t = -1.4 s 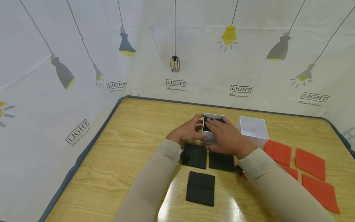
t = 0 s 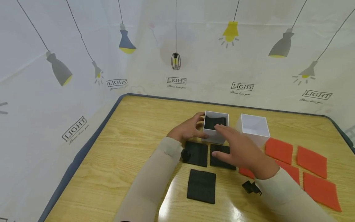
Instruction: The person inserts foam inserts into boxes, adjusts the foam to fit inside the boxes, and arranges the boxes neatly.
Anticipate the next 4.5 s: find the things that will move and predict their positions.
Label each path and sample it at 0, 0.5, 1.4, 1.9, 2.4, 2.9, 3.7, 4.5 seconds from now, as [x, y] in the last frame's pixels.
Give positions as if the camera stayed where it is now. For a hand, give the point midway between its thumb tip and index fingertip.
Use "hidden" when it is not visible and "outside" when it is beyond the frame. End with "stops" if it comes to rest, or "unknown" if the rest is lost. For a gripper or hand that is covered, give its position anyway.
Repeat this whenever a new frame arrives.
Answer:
right hand: [212, 139] [215, 156] [212, 172] [210, 181] [209, 183] [208, 186] [208, 185] [209, 180]

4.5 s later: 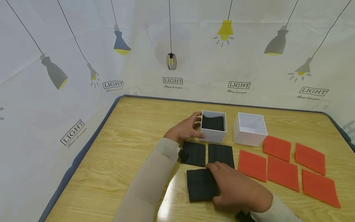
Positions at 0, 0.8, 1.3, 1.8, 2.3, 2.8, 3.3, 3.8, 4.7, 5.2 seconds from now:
black square foam insert: [202, 184] [206, 176] [214, 167] [218, 152] [217, 143] [215, 135] [214, 128] [213, 121] stops
right hand: [207, 179] [211, 170] [220, 162] [224, 149] [223, 142] [222, 134] [220, 127] [220, 120] [220, 119] [209, 126]

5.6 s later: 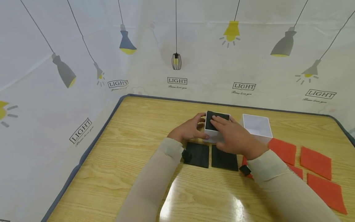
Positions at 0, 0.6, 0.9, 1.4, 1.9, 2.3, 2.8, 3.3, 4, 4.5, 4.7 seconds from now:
right hand: [212, 131] [214, 131] [215, 132] [214, 133] [214, 133] [214, 132] [214, 132] [214, 131] [221, 129] [228, 141] [229, 142]

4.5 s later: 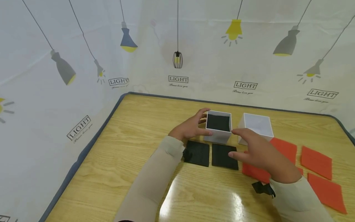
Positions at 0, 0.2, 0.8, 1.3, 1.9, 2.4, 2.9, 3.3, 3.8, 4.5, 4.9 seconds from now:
black square foam insert: [225, 157] [225, 157] [225, 157] [225, 157] [225, 156] [225, 156] [225, 156] [225, 157] [226, 155] [227, 153] [226, 149]
right hand: [228, 140] [230, 142] [230, 151] [228, 156] [227, 155] [227, 155] [227, 155] [227, 156] [229, 155] [230, 151] [230, 145]

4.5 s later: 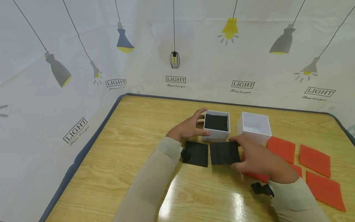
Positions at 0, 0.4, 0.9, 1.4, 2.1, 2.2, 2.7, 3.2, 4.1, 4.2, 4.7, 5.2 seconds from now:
black square foam insert: [225, 153] [224, 149] [222, 142] [220, 131] [218, 123] [217, 122] stops
right hand: [228, 151] [228, 145] [225, 139] [224, 131] [222, 123] [222, 122] [222, 120] [221, 121] [218, 133] [217, 135] [215, 136] [212, 134]

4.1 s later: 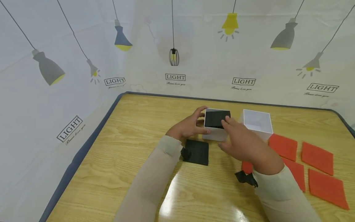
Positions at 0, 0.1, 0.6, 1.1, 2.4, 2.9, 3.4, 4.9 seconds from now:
right hand: [219, 131] [217, 134] [215, 134] [212, 132] [210, 131] [210, 131] [210, 132] [203, 151]

